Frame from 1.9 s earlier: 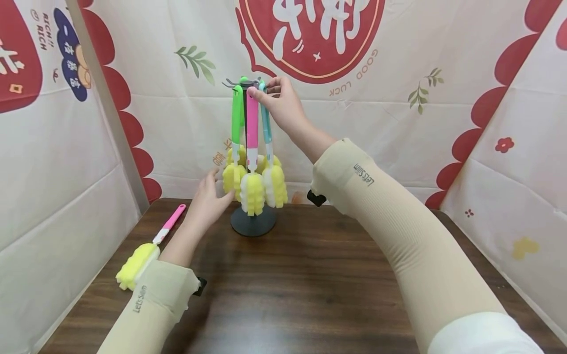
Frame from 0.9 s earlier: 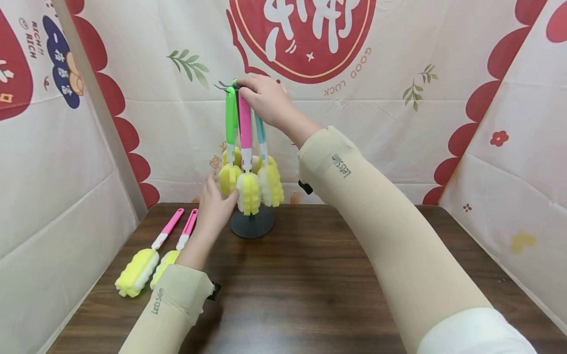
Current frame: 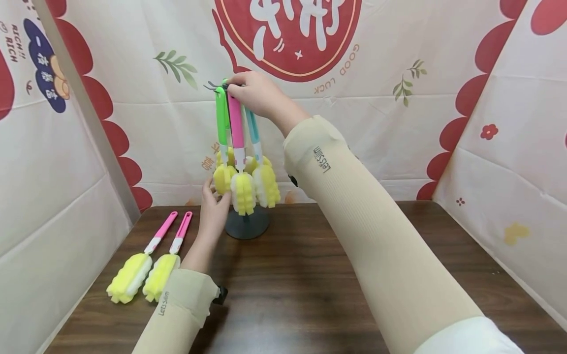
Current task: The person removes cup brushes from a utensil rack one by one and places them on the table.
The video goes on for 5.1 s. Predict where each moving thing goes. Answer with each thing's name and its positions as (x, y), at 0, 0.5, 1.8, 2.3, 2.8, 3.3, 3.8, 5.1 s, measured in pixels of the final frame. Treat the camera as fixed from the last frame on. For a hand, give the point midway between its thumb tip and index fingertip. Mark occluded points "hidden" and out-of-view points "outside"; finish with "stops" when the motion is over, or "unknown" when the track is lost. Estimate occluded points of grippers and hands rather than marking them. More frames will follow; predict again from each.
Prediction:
green-handled yellow sponge brush: (224, 150) (223, 150) (217, 150) (214, 149) (212, 152) (213, 154) (212, 154) (199, 137)
left hand: (229, 181) (227, 186) (219, 184) (219, 186) (218, 184) (218, 185) (215, 189) (205, 184)

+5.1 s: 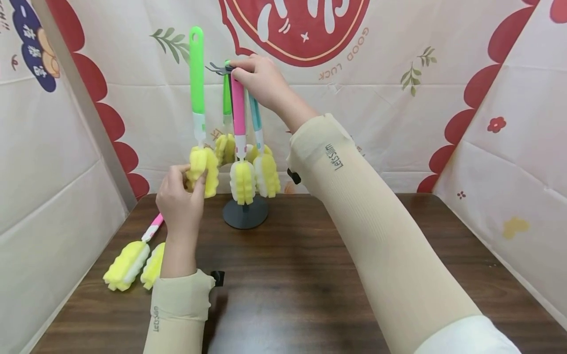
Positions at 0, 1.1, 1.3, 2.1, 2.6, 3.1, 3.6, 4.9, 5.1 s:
green-handled yellow sponge brush: (199, 122) (199, 149) (198, 152) (205, 164) (201, 166) (193, 182) (197, 197) (200, 219) (201, 220)
left hand: (205, 171) (198, 189) (197, 193) (203, 200) (202, 203) (193, 213) (196, 226) (199, 237) (200, 239)

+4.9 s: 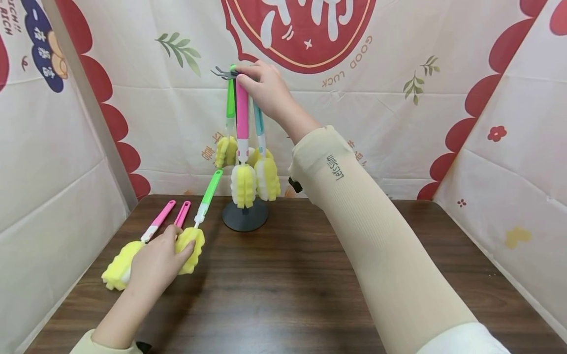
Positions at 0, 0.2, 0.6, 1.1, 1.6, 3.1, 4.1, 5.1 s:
green-handled yellow sponge brush: (198, 221) (199, 222) (198, 225) (198, 233) (198, 236) (195, 245) (191, 246) (191, 248)
left hand: (197, 240) (197, 241) (198, 245) (198, 249) (198, 252) (196, 258) stops

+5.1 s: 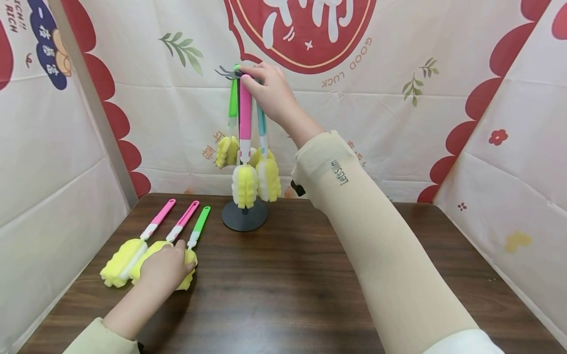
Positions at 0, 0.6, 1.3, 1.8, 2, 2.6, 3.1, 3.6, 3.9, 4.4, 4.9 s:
left hand: (197, 259) (196, 256) (211, 242) (226, 224) (231, 216) (230, 183) (243, 168) (245, 143) (244, 132) (236, 115) (230, 89)
right hand: (249, 74) (247, 73) (247, 74) (247, 74) (247, 75) (245, 76) (245, 75) (245, 75) (248, 78) (259, 85) (262, 102)

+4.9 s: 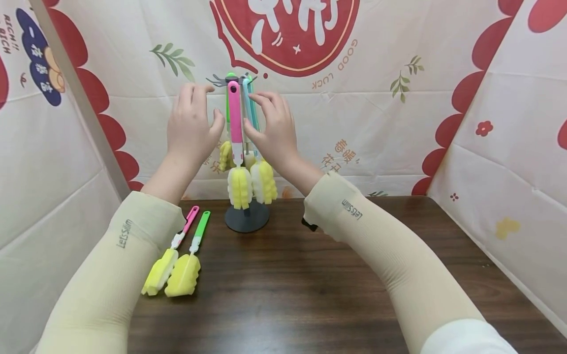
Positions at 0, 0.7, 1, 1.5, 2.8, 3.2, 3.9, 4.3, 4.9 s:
pink-handled yellow sponge brush: (237, 149) (237, 149) (237, 149) (237, 149) (237, 151) (236, 154) (237, 155) (236, 155) (252, 165)
left hand: (224, 96) (234, 77) (237, 79) (235, 79) (234, 80) (234, 79) (234, 80) (235, 81) (238, 81)
right hand: (255, 107) (254, 134) (253, 140) (250, 146) (248, 149) (247, 151) (248, 152) (247, 156) (262, 165)

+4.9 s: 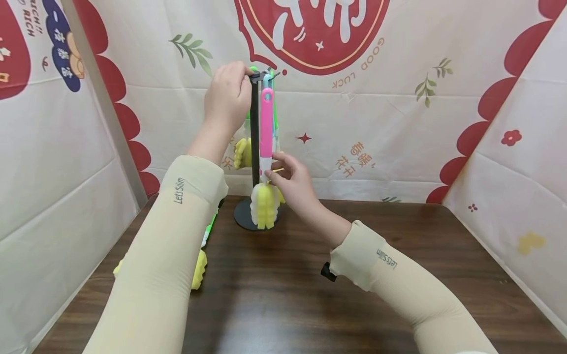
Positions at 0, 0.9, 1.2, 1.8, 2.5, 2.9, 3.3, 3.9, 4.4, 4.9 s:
pink-handled yellow sponge brush: (266, 163) (283, 192) (289, 197) (298, 213) (304, 224) (306, 229) (309, 231) (308, 236) (305, 241) (302, 242)
right hand: (276, 164) (292, 192) (299, 196) (308, 208) (314, 218) (317, 221) (320, 222) (319, 227) (317, 230) (313, 233)

